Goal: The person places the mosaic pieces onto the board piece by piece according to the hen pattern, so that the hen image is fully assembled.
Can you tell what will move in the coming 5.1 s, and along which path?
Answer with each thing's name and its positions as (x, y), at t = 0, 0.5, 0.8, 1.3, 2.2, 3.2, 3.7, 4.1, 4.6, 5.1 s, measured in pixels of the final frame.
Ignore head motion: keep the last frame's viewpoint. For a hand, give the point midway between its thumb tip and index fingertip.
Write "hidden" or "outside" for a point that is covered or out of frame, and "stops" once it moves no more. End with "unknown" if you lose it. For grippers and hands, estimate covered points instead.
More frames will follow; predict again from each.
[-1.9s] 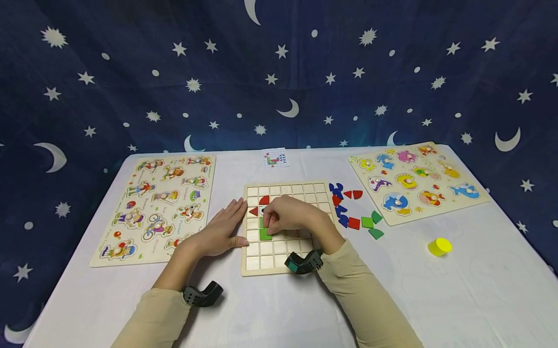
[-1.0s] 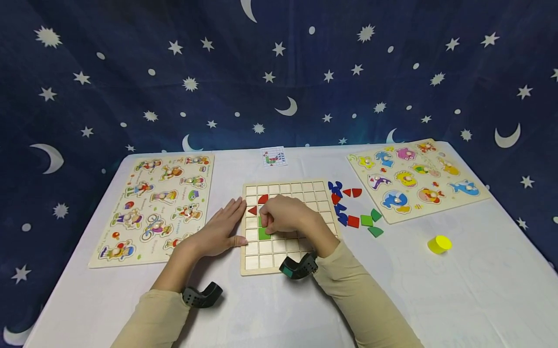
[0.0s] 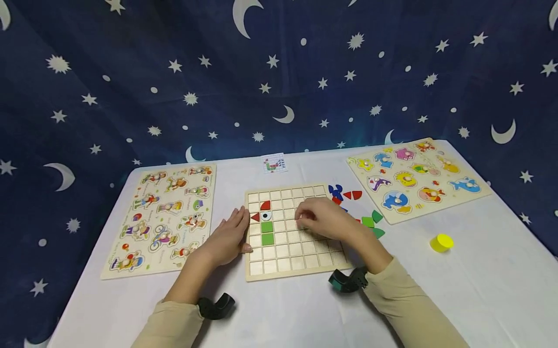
dark green quarter-circle piece: (379, 233) (379, 233) (376, 233) (376, 233) (367, 239) (311, 222) (275, 236) (268, 244) stops
right hand: (299, 223) (376, 230) (383, 238) (380, 236) (372, 246) (309, 227) (277, 238) (270, 247) stops

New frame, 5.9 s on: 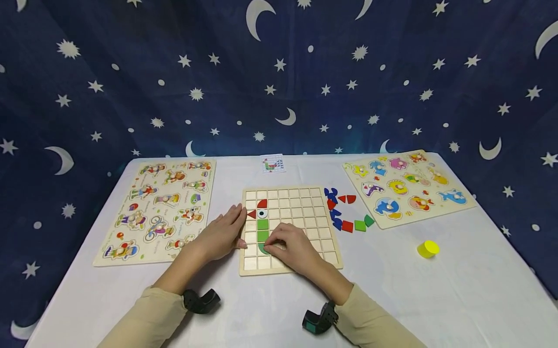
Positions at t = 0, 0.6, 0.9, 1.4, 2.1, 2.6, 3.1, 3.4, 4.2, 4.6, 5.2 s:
light green square piece: (360, 225) (360, 225) (360, 224) (360, 223) (357, 221) (346, 214) (299, 227) (283, 238) (277, 248) stops
right hand: (265, 250) (289, 224) (346, 222) (362, 228) (360, 224) (349, 213) (301, 227) (284, 237) (277, 246) stops

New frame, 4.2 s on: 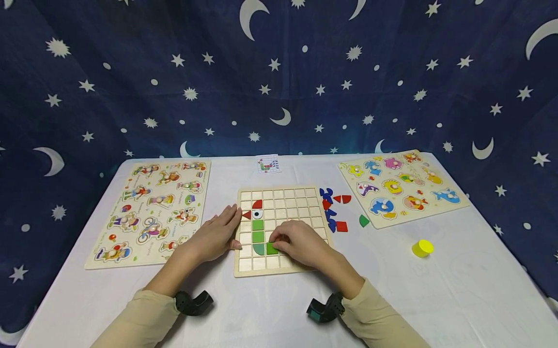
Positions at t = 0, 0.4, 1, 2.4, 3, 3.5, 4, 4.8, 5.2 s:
dark green quarter-circle piece: (364, 221) (364, 221) (364, 221) (365, 220) (355, 219) (354, 220) (349, 211) (309, 228) (289, 241)
right hand: (272, 247) (271, 248) (272, 251) (362, 221) (354, 223) (354, 225) (347, 218) (309, 228) (290, 242)

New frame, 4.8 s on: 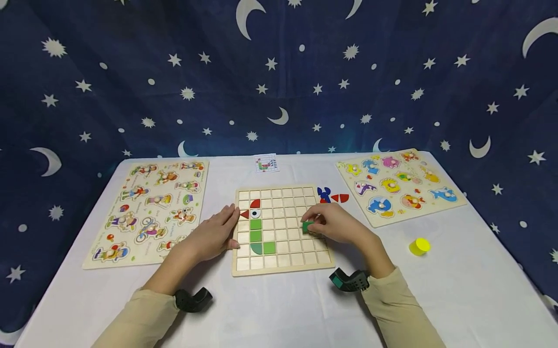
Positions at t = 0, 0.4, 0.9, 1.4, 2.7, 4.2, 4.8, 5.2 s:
dark green quarter-circle piece: (306, 227) (286, 240) (280, 246) stops
right hand: (307, 227) (288, 242) (282, 246) (282, 247) (282, 245) (279, 247) (339, 198) (339, 202)

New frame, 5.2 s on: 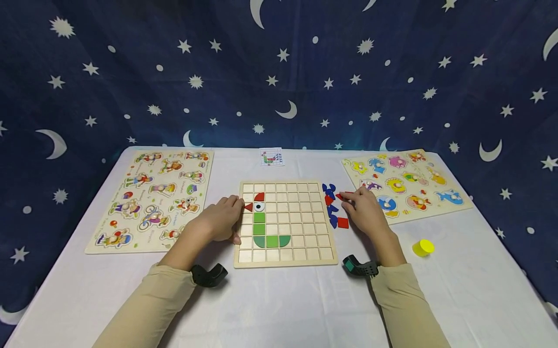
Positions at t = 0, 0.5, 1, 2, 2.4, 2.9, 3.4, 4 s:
red triangle piece: (341, 196) (339, 203) (342, 205) (305, 215) (283, 238) (274, 254) stops
right hand: (344, 200) (344, 205) (344, 208) (307, 217) (286, 238) (276, 254) stops

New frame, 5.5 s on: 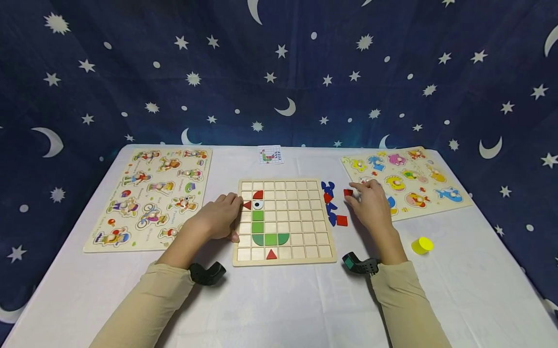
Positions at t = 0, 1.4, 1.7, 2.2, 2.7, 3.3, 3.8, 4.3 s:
red quarter-circle piece: (348, 192) (340, 198) (341, 198) (340, 193) (311, 200) (278, 220) (271, 225) (271, 226)
right hand: (351, 192) (345, 199) (345, 200) (343, 194) (314, 198) (281, 221) (275, 226) (275, 227)

